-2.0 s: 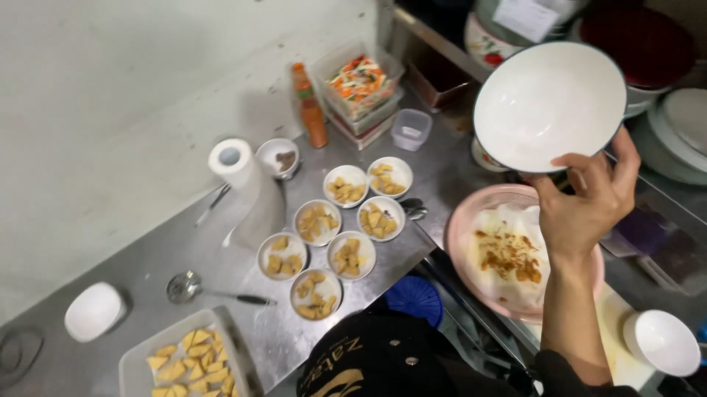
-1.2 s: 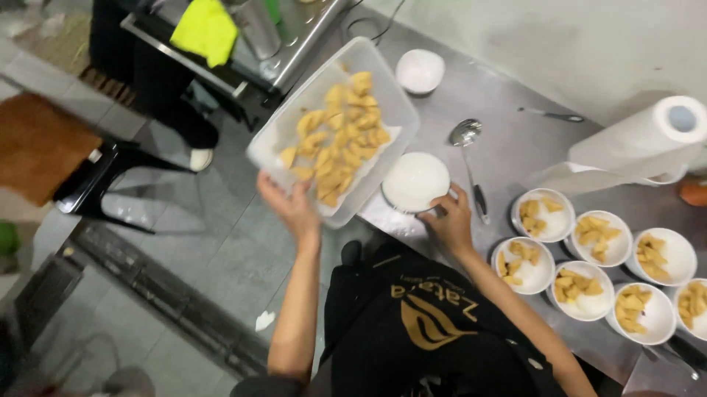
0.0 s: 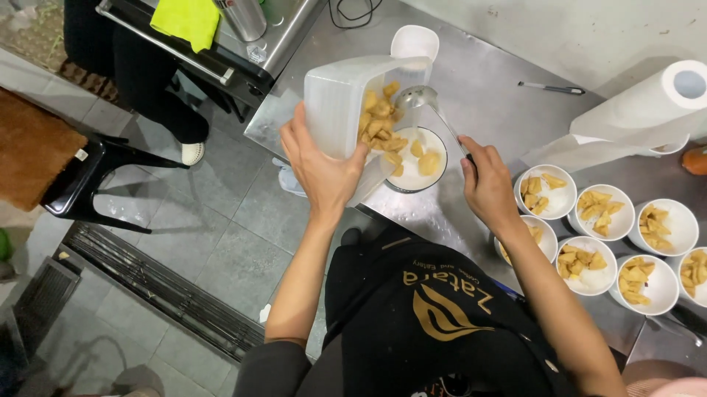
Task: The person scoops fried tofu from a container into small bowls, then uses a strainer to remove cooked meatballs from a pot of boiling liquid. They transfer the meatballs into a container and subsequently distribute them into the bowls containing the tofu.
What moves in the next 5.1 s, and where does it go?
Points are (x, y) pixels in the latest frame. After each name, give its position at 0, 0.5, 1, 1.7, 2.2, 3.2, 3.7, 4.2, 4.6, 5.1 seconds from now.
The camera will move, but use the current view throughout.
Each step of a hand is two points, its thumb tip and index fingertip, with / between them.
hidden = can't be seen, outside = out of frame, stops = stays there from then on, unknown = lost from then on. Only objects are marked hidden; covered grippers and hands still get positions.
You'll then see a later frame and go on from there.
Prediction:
white bowl with dark rim: (415, 160) (415, 160) (415, 160) (415, 160) (415, 160) (415, 160) (415, 160) (415, 160) (418, 149) (486, 44)
clear rectangular plastic container: (359, 121) (375, 123) (397, 115) (404, 112) (399, 116) (287, 131) (259, 148) (254, 126) (240, 145) (220, 191)
slotted metal ladle with black handle: (442, 119) (412, 152) (427, 153) (455, 143) (452, 149) (466, 150) (452, 118) (470, 165) (468, 145) (504, 110)
white paper liner sheet: (379, 149) (389, 167) hidden hidden hidden (288, 139) (261, 154) (258, 133) (248, 150) (232, 194)
pile of fried tofu pieces: (383, 127) (397, 140) (406, 153) (413, 160) (413, 160) (413, 160) (413, 160) (413, 160) (416, 147) (484, 42)
left hand: (358, 147)/(302, 105) (375, 155)/(318, 106) (394, 156)/(346, 97) (399, 158)/(355, 95) (387, 167)/(345, 106) (262, 190)/(221, 177) (235, 184)/(203, 181) (219, 159)/(211, 153) (205, 188)/(204, 177) (206, 241)/(201, 237)
right hand: (466, 159)/(461, 139) (445, 175)/(432, 163) (461, 179)/(448, 169) (470, 165)/(462, 149) (464, 170)/(458, 155) (455, 191)/(468, 193) (456, 151)/(462, 172) (435, 195)/(440, 214) (435, 169)/(440, 175) (480, 132)/(486, 144)

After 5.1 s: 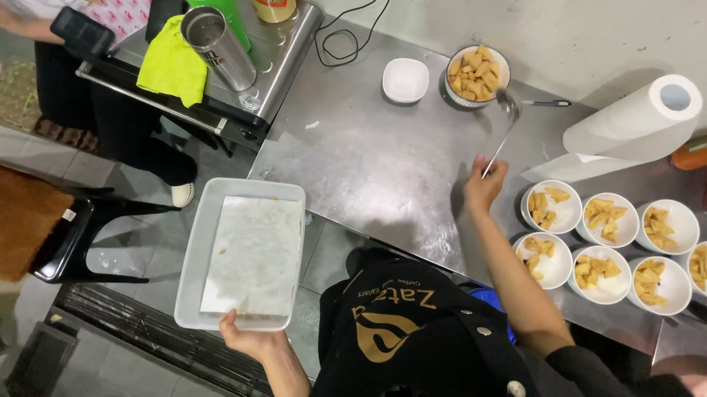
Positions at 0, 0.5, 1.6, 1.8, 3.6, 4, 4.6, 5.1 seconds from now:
clear rectangular plastic container: (241, 255) (337, 199) (196, 361) outside hidden hidden outside outside
slotted metal ladle with black handle: (504, 135) (494, 152) hidden hidden hidden hidden hidden hidden
white paper liner sheet: (253, 256) (342, 204) (178, 331) (98, 380) outside hidden hidden hidden
left hand: (235, 311)/(226, 304) (314, 244)/(303, 245) outside outside unknown
right hand: (483, 158)/(490, 168) (475, 165)/(485, 152) (167, 301)/(164, 302) (56, 354)/(51, 356) outside outside outside outside

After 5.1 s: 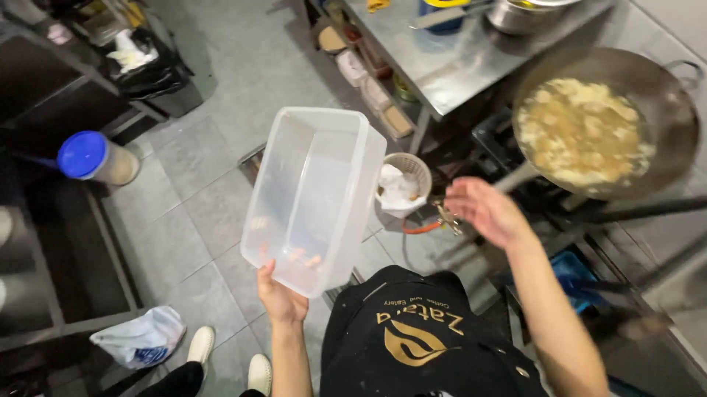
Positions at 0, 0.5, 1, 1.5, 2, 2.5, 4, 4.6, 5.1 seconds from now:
clear rectangular plastic container: (312, 201) (280, 170) (367, 66) (425, 28) (407, 41) (404, 43) (445, 71) (453, 73) (485, 75)
wire mesh strainer with long handle: hidden outside outside (669, 129) (581, 96) (597, 96) (666, 60) (618, 83) (676, 60)
batch of sliced meatballs: (581, 132) (581, 132) (581, 132) (581, 132) (581, 132) (597, 120) (671, 98) (621, 117) (683, 97)
left hand: (273, 261)/(268, 242) (258, 219)/(255, 210) (340, 84)/(308, 85) (386, 35)/(367, 32) (372, 48)/(350, 50) (372, 51)/(344, 53) (403, 82)/(402, 81) (412, 93)/(410, 95) (446, 83)/(436, 87)
right hand: (466, 191)/(454, 184) (449, 8)/(446, 25) (549, 108)/(550, 109) (583, 225)/(581, 229) (556, 193)/(551, 196) (542, 187)/(537, 189) (564, 183)/(566, 183) (542, 189)/(544, 189) (575, 182)/(578, 181)

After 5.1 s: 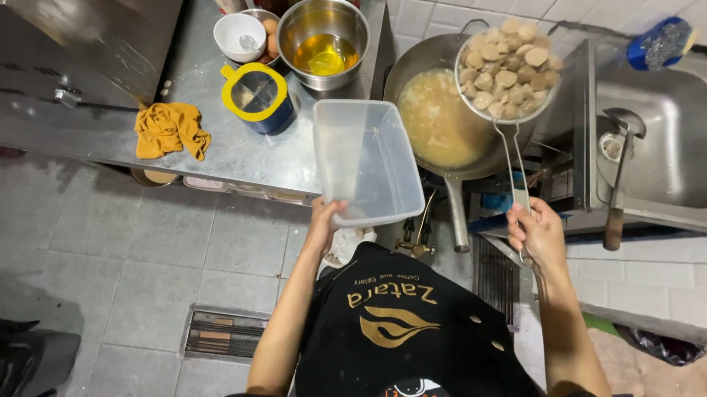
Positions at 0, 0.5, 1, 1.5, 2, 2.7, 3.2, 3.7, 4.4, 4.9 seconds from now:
clear rectangular plastic container: (367, 163) (411, 115) (444, 102) (449, 103) (388, 143) (322, 175) stops
wire mesh strainer with long handle: (506, 75) (508, 83) (508, 64) (534, 42) (519, 108) (500, 95) (518, 112) (450, 114) (459, 115) (465, 103)
batch of sliced meatballs: (508, 71) (509, 78) (452, 102) (443, 107) (385, 147) (324, 174) stops
left hand: (347, 200)/(332, 196) (421, 148)/(368, 146) (443, 135)/(410, 136) (427, 144)/(416, 140) (363, 191)/(358, 184) (314, 219)/(316, 216) (310, 217)/(315, 218) (309, 216)/(313, 217) (310, 216)/(313, 218) (307, 213)/(310, 213)
right hand: (517, 207)/(517, 202) (538, 233)/(539, 238) (542, 243)/(541, 246) (538, 244)/(535, 245) (518, 211)/(516, 207) (533, 203)/(537, 199) (519, 211)/(524, 212) (480, 198)/(477, 201) (480, 220)/(481, 219) (484, 206)/(483, 206)

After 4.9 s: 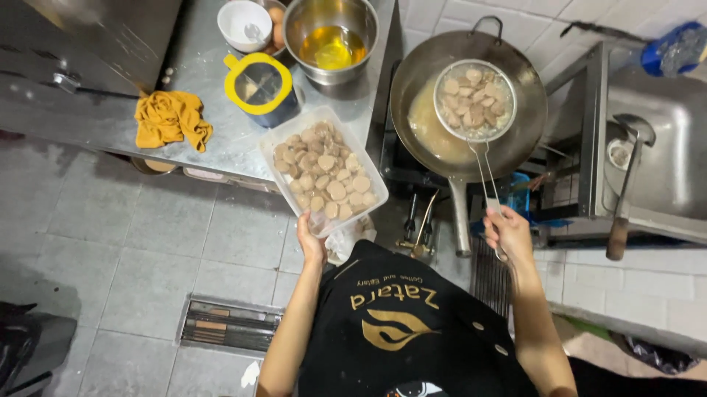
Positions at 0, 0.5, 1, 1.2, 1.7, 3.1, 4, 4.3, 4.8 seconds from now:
clear rectangular plastic container: (323, 171) (327, 169) (337, 162) (365, 150) (438, 105) (306, 165) stops
wire mesh strainer with long handle: (475, 100) (479, 106) (490, 97) (509, 79) (488, 64) (443, 118) (534, 67) (512, 101) (448, 111)
batch of sliced meatballs: (324, 171) (327, 170) (335, 164) (362, 153) (438, 110) (308, 168) (314, 166) stops
left hand: (308, 207)/(311, 206) (320, 213)/(316, 210) (336, 209)/(324, 198) (355, 200)/(346, 191) (423, 151)/(415, 151) (314, 208)/(307, 196) (295, 200)/(308, 191) (291, 193)/(304, 191) (291, 193)/(303, 195)
right hand: (489, 207)/(488, 207) (491, 207)/(492, 206) (502, 210)/(502, 209) (525, 226)/(524, 226) (512, 260)/(510, 251) (498, 209)/(492, 207) (565, 186)/(568, 187) (524, 205)/(525, 201) (485, 199)/(480, 201)

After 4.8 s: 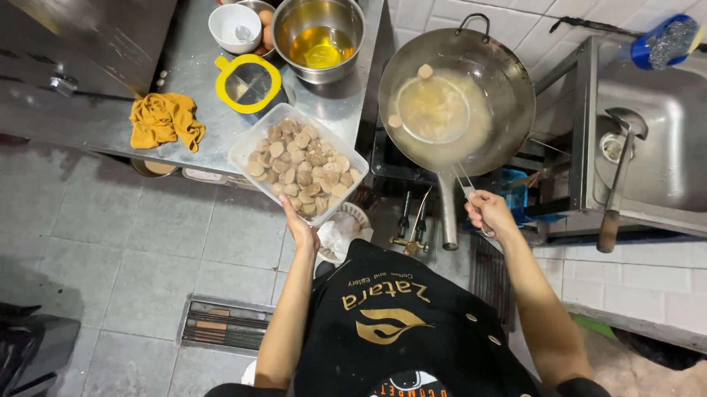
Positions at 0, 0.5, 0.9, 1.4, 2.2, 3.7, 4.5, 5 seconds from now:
clear rectangular plastic container: (298, 164) (299, 166) (299, 165) (297, 164) (296, 165) (393, 119) (390, 123) (361, 136)
wire mesh strainer with long handle: (434, 110) (457, 97) (482, 104) (442, 117) (461, 91) (442, 67) (420, 63) (503, 74)
batch of sliced meatballs: (302, 168) (302, 167) (300, 166) (300, 166) (300, 168) (393, 119) (388, 123) (359, 140)
left hand: (278, 192)/(291, 195) (279, 193)/(292, 194) (277, 193)/(292, 194) (278, 192)/(292, 193) (279, 188)/(291, 193) (385, 162)/(378, 158) (376, 167)/(366, 161) (347, 180)/(344, 179)
right hand: (473, 197)/(468, 199) (476, 184)/(473, 183) (494, 203)/(490, 201) (476, 207)/(472, 203) (477, 203)/(476, 198) (501, 250)/(504, 232) (502, 244)/(507, 223) (506, 207)/(504, 200)

